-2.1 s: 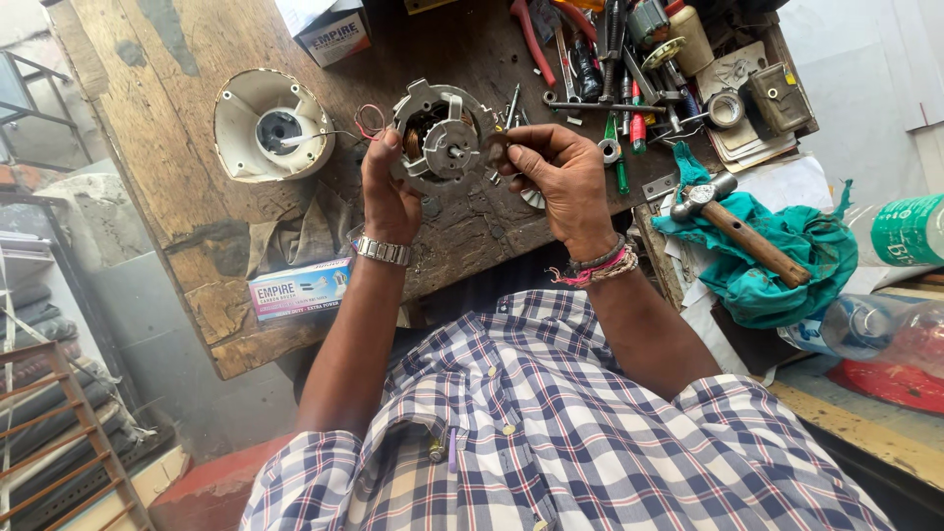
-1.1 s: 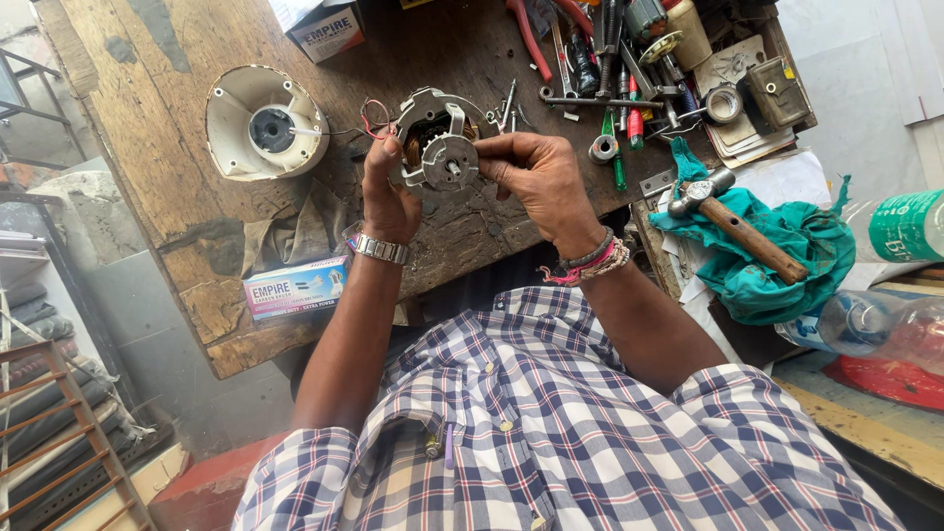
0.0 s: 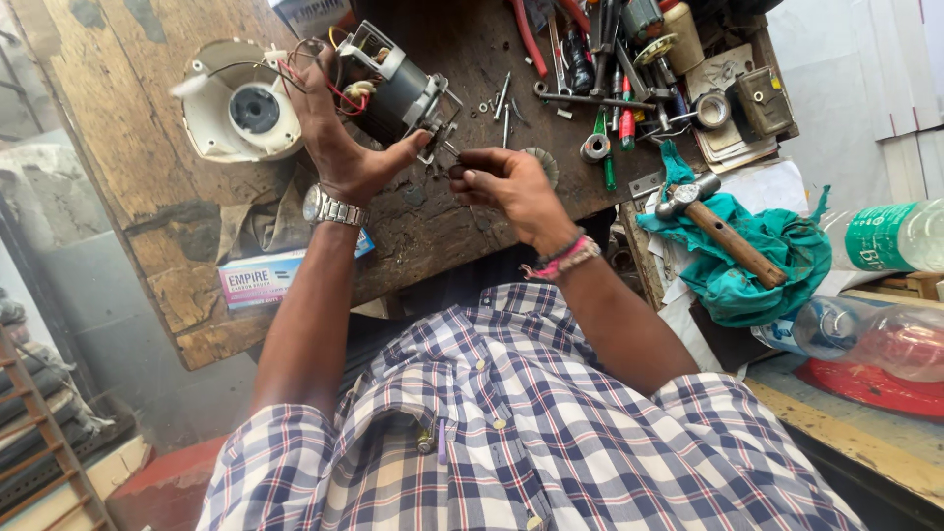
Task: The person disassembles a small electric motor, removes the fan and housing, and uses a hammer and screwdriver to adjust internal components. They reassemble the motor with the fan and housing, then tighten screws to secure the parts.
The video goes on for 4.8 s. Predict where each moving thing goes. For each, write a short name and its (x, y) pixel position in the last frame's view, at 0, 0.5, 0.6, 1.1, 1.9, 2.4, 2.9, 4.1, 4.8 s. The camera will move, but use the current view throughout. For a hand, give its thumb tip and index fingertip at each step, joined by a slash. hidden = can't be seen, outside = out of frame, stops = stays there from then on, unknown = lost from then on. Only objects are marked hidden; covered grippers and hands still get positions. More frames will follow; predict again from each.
small electric motor with wires: (395, 93) (420, 122) (425, 126) (421, 116) (431, 120) (431, 112) (432, 115) (433, 118) (421, 104)
green-handled screwdriver: (608, 167) (608, 167) (608, 167) (608, 167) (608, 167) (639, 154) (504, 150) (493, 142) (524, 163)
left hand: (424, 133)/(325, 52) (439, 165)/(370, 76) (442, 169)/(378, 77) (447, 153)/(370, 66) (454, 155)/(381, 68) (453, 153)/(378, 68) (457, 152)/(380, 70) (459, 152)/(382, 70) (447, 128)/(363, 64)
right hand: (473, 171)/(463, 155) (481, 152)/(475, 133) (483, 161)/(480, 140) (480, 176)/(476, 159) (623, 127)/(629, 120) (647, 165)/(655, 150) (515, 147)/(513, 133) (501, 137)/(501, 128) (512, 161)/(509, 147)

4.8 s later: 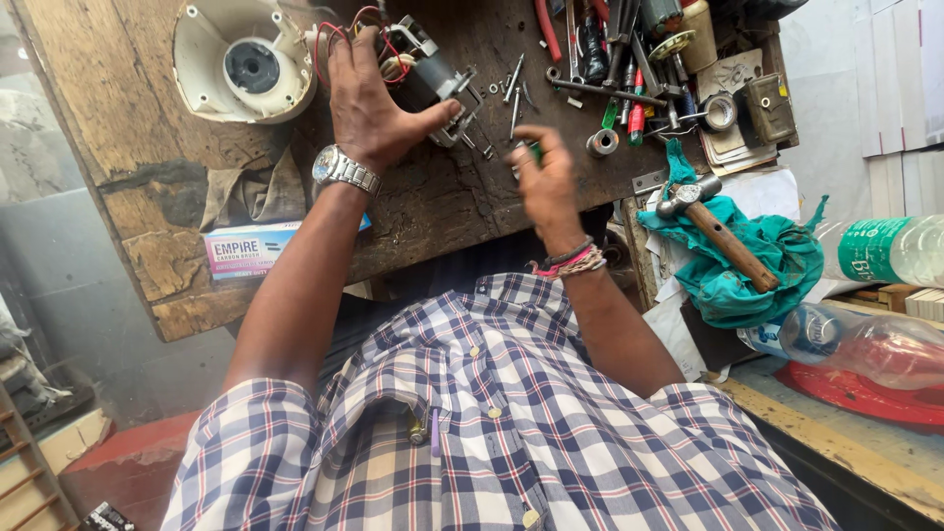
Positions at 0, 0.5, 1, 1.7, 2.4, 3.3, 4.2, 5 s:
green-handled screwdriver: (531, 149) (502, 120) (492, 133) (523, 127) (535, 71) (464, 79) (480, 60) (465, 75)
small dark washer: hidden hidden hidden (491, 138) (510, 74) hidden hidden hidden
left hand: (454, 106)/(372, 30) (452, 39)/(365, 18) (446, 55)/(368, 32) (451, 47)/(368, 16) (448, 51)/(372, 31) (438, 62)/(366, 39) (436, 65)/(365, 44) (433, 73)/(360, 38)
right hand: (518, 146)/(515, 132) (473, 116)/(480, 94) (471, 139)/(481, 126) (492, 138)/(495, 117) (511, 77)/(512, 77) (475, 56)/(457, 62) (467, 79)/(456, 75) (467, 76)/(456, 78)

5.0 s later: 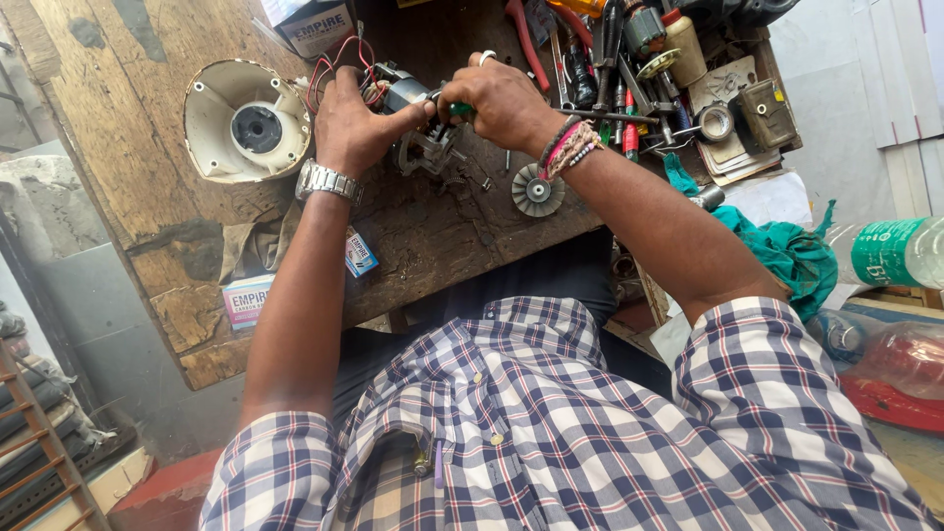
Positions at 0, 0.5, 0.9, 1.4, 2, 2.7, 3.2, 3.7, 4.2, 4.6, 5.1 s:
small electric motor with wires: (413, 115) (403, 117) (402, 120) (407, 122) (424, 135) (426, 136) (422, 134) stops
green-handled screwdriver: (459, 109) (462, 135) (474, 147) (517, 165) (515, 196) (501, 198) (500, 197) (498, 195) (486, 190) (488, 186) (481, 192)
left hand: (428, 111)/(357, 84) (421, 129)/(359, 82) (417, 140)/(356, 78) (421, 147)/(354, 79) (450, 171)/(366, 103) (454, 172)/(364, 103) (449, 170)/(363, 102) (445, 167)/(359, 101) (438, 164)/(355, 98) stops
right hand: (461, 109)/(451, 113) (466, 125)/(446, 135) (469, 147)/(447, 142) (502, 169)/(501, 154) (525, 205)/(527, 191) (515, 205)/(509, 196) (512, 204)/(507, 194) (510, 203)/(504, 192) (499, 199)/(494, 190) (498, 196)/(497, 182) (489, 202)/(482, 194)

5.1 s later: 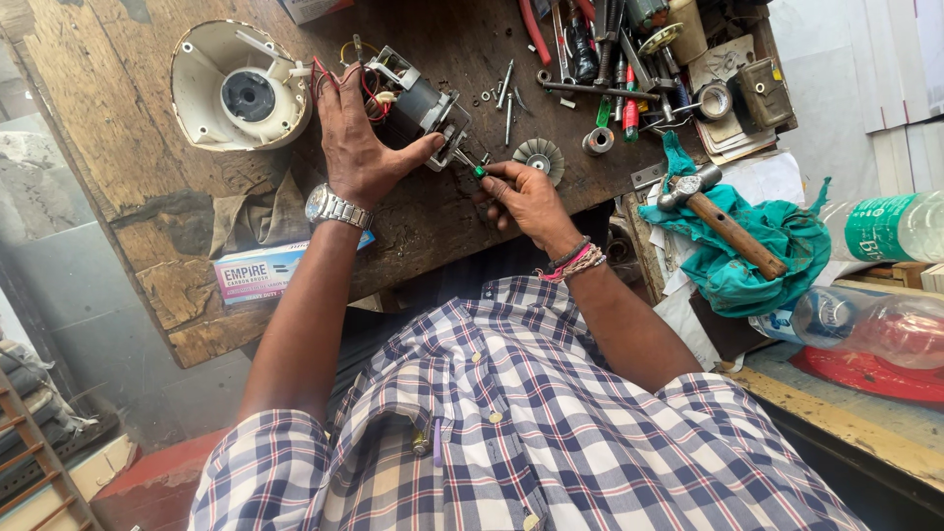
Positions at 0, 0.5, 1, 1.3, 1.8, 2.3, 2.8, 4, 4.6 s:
green-handled screwdriver: (478, 171) (478, 174) (491, 178) (516, 159) (483, 176) (495, 182) (491, 180) (496, 130) (488, 144)
left hand: (437, 140)/(357, 64) (437, 142)/(360, 60) (439, 144)/(363, 60) (437, 143)/(359, 61) (427, 134)/(350, 63) (453, 155)/(374, 65) (453, 154)/(374, 63) (434, 155)/(355, 65) (446, 144)/(371, 53)
right hand: (485, 181)/(479, 173) (479, 187)/(484, 165) (495, 192)/(497, 172) (520, 176)/(522, 161) (490, 186)/(490, 172) (502, 193)/(501, 181) (497, 188)/(492, 176) (480, 134)/(476, 124) (487, 139)/(477, 130)

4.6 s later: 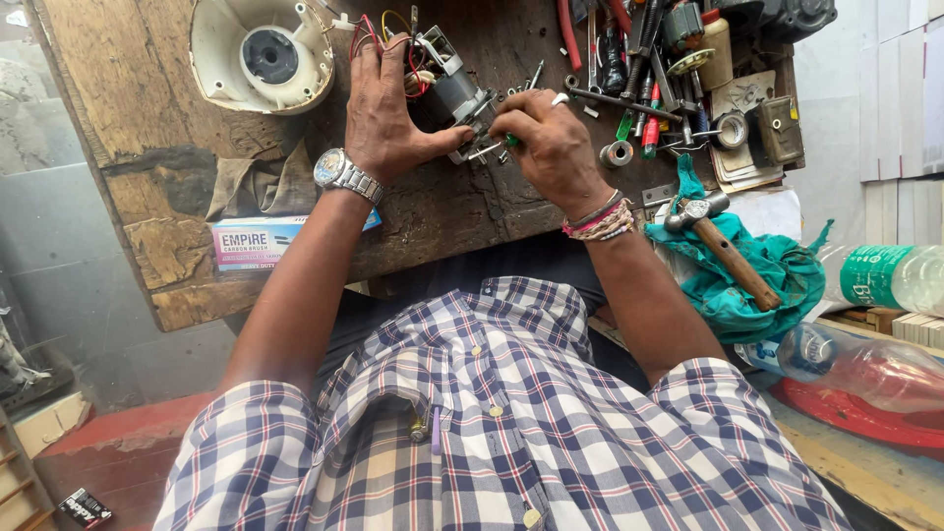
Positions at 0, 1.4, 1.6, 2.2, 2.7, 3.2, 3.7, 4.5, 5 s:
green-handled screwdriver: (507, 142) (496, 149) (491, 149) (497, 175) (534, 143) (540, 144) (498, 177) (550, 128) (522, 125)
right hand: (506, 136)/(500, 126) (509, 141)/(491, 132) (508, 142)/(489, 133) (515, 161)/(489, 143) (529, 149)/(519, 125) (529, 153)/(538, 139) (500, 181)/(500, 178) (544, 135)/(548, 126) (523, 121)/(522, 115)

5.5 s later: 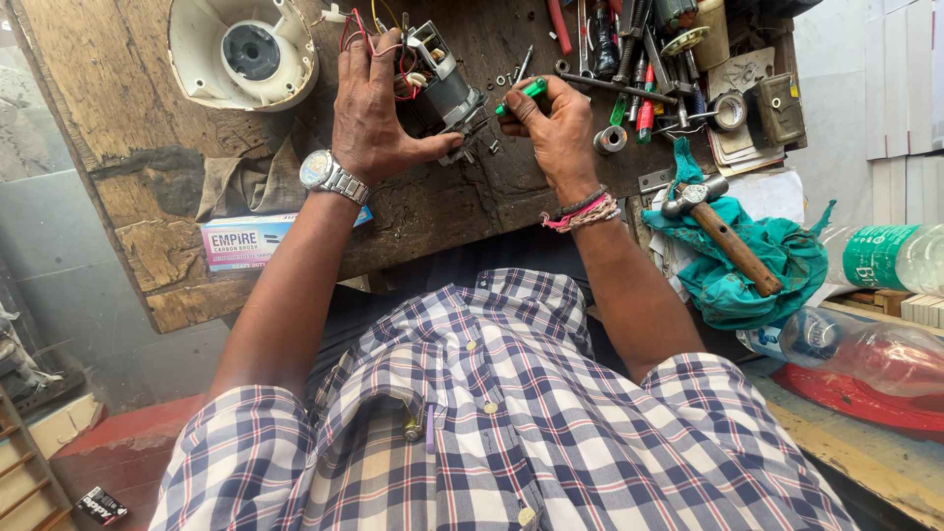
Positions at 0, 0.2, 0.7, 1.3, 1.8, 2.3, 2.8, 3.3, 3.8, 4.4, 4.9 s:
green-handled screwdriver: (512, 103) (511, 102) (524, 104) (492, 186) (482, 176) (482, 176) (491, 177) (506, 173) (524, 157) (492, 178) (484, 175)
right hand: (511, 94)/(510, 93) (510, 93)/(510, 96) (524, 99)/(525, 98) (502, 201)/(503, 189) (491, 190)/(491, 179) (490, 189)/(489, 173) (494, 191)/(498, 170) (507, 182)/(507, 164) (521, 155)/(527, 146) (503, 187)/(510, 187) (494, 182)/(497, 185)

